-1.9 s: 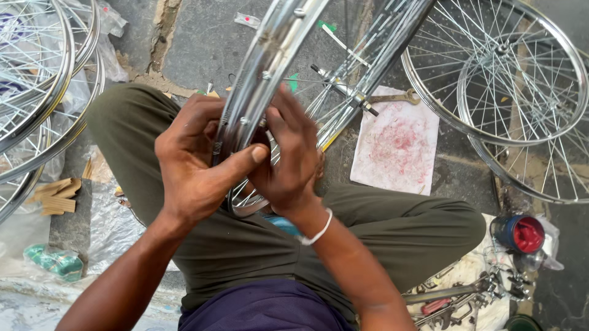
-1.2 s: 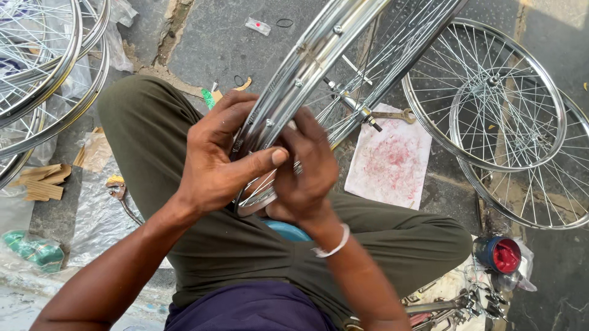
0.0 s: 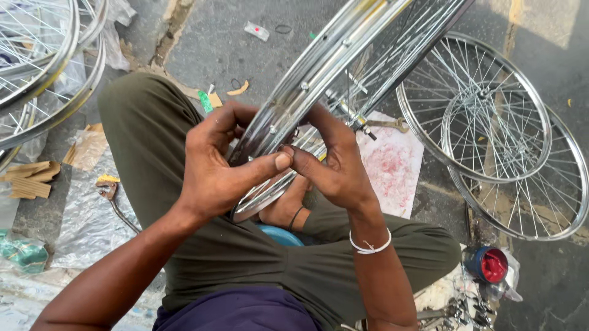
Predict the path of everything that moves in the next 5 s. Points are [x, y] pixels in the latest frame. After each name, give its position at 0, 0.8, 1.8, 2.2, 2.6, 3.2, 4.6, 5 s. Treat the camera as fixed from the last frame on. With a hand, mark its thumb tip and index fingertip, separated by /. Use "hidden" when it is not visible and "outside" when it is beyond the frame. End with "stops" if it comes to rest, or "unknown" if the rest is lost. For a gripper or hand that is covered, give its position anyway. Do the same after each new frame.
chrome spoked bicycle wheel: [341, 101] [342, 83] [348, 74] [358, 55] [341, 60] [350, 57] [372, 101] [378, 96]
left hand: [284, 155]/[270, 118] [290, 158]/[281, 111] [290, 148]/[277, 108] [295, 156]/[279, 105] [293, 156]/[279, 107] [298, 155]/[285, 103] [290, 163]/[285, 121] [293, 161]/[289, 118]
right hand: [289, 158]/[284, 115] [295, 124]/[312, 108] [285, 133]/[308, 114] [316, 145]/[312, 108] [272, 131]/[305, 109] [295, 129]/[322, 109] [291, 152]/[308, 124] [279, 144]/[297, 114]

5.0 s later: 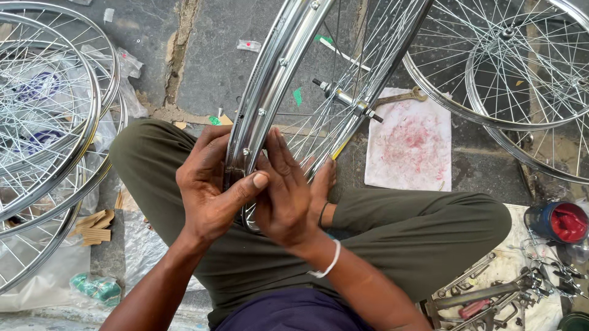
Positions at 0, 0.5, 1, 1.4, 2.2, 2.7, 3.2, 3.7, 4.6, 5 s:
chrome spoked bicycle wheel: [335, 95] [336, 95] [329, 96] [329, 102] [318, 101] [319, 95] [316, 105] [308, 99] [296, 91] [306, 107]
small round metal spoke key: [263, 154] hidden hidden hidden [305, 137] [261, 147] [263, 160] hidden hidden hidden
left hand: [266, 180]/[255, 139] [266, 171]/[249, 137] [260, 168]/[238, 135] [268, 183]/[250, 145] [274, 159]/[252, 124] [254, 175]/[239, 139] [261, 183]/[255, 144] [249, 170]/[225, 133] [260, 177]/[221, 133] [261, 176]/[239, 147]
right hand: [253, 166]/[258, 134] [250, 159]/[273, 134] [250, 159]/[267, 144] [280, 174]/[271, 145] [292, 149]/[316, 128] [266, 154]/[263, 121] [252, 160]/[265, 128] [237, 146]/[242, 123] [270, 174]/[252, 148] [248, 152]/[257, 132]

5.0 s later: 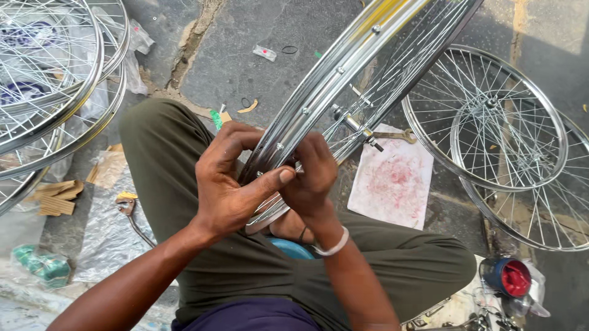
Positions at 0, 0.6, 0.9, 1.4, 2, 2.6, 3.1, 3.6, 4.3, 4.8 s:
chrome spoked bicycle wheel: [348, 118] [364, 112] [362, 115] [363, 117] [366, 115] [367, 114] [363, 112] [369, 104] [363, 113] [364, 115]
small round metal spoke key: hidden hidden [321, 136] [290, 136] hidden hidden hidden [336, 125] hidden hidden
left hand: [290, 173]/[273, 141] [293, 172]/[288, 134] [308, 150]/[293, 99] [281, 157]/[266, 128] [293, 170]/[289, 127] [298, 169]/[296, 124] [301, 171]/[287, 130] [314, 150]/[300, 103] [296, 187]/[298, 144] [296, 172]/[295, 134]
right hand: [275, 148]/[287, 131] [280, 158]/[304, 139] [312, 148]/[328, 138] [278, 155]/[269, 125] [293, 152]/[312, 128] [288, 154]/[300, 130] [285, 155]/[312, 138] [322, 134]/[346, 118] [295, 166]/[307, 150] [288, 166]/[305, 141]

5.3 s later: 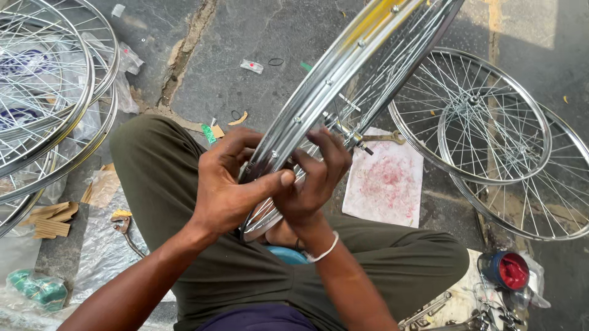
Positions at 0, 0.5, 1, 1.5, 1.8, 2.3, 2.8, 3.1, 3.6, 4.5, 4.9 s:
chrome spoked bicycle wheel: [341, 120] [345, 118] [343, 124] [351, 117] [345, 119] [352, 117] [342, 112] [337, 113] [347, 107] [342, 115] [337, 121]
small round metal spoke key: hidden hidden [285, 155] [297, 147] [305, 142] hidden hidden hidden hidden [290, 169] [317, 146]
left hand: [288, 175]/[277, 141] [289, 187]/[284, 140] [279, 176]/[271, 150] [294, 176]/[294, 142] [299, 162]/[285, 125] [275, 173]/[254, 137] [284, 180]/[273, 148] [282, 173]/[268, 136] [287, 181]/[272, 143] [287, 186]/[269, 147] [296, 154]/[279, 119]
right hand: [273, 164]/[296, 149] [275, 177]/[305, 155] [280, 175]/[283, 144] [275, 171]/[297, 154] [300, 153]/[316, 135] [273, 149]/[283, 134] [285, 167]/[279, 153] [271, 172]/[287, 153] [284, 153]/[301, 134] [272, 161]/[287, 147] [324, 155]/[328, 139]

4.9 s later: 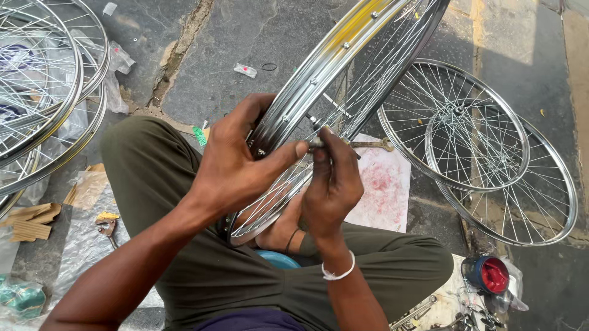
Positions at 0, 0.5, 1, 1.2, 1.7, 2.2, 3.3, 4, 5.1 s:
chrome spoked bicycle wheel: [336, 118] [345, 119] [338, 109] [343, 107] [335, 114] [339, 110] [341, 112] [361, 126] [343, 106]
small round metal spoke key: [316, 143] [286, 156] [286, 156] [286, 156] [286, 156] hidden hidden [310, 147] hidden
left hand: [294, 151]/[277, 115] [278, 180]/[266, 146] [281, 189]/[284, 147] [289, 183]/[271, 143] [281, 179]/[267, 147] [282, 184]/[274, 151] [291, 181]/[275, 156] [307, 162]/[294, 109] [289, 169]/[278, 142]
right hand: [323, 152]/[326, 136] [285, 177]/[283, 143] [277, 178]/[291, 154] [289, 176]/[274, 151] [281, 168]/[285, 127] [275, 179]/[302, 158] [306, 171]/[286, 158] [306, 162]/[312, 146] [291, 158]/[288, 137]

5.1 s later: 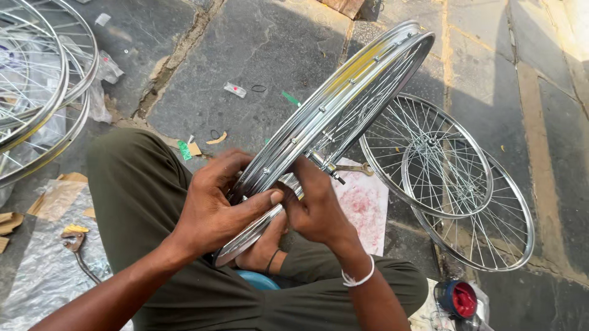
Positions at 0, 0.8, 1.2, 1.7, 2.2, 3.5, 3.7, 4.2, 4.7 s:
chrome spoked bicycle wheel: [329, 140] [332, 140] [328, 143] [337, 147] [344, 141] [329, 146] [330, 146] [330, 148] [323, 144]
small round metal spoke key: hidden [295, 185] [299, 182] [303, 178] [308, 174] hidden hidden hidden hidden
left hand: [278, 194]/[267, 168] [280, 204]/[267, 164] [281, 204]/[275, 170] [278, 198]/[264, 156] [288, 199]/[283, 155] [278, 200]/[266, 156] [276, 202]/[274, 168] [280, 207]/[277, 180] [285, 201]/[285, 162]
right hand: [278, 184]/[276, 164] [274, 174]/[291, 158] [284, 185]/[298, 165] [271, 182]/[290, 179] [309, 168]/[312, 157] [274, 182]/[292, 176] [278, 186]/[298, 159] [278, 187]/[305, 159] [285, 181]/[307, 160]

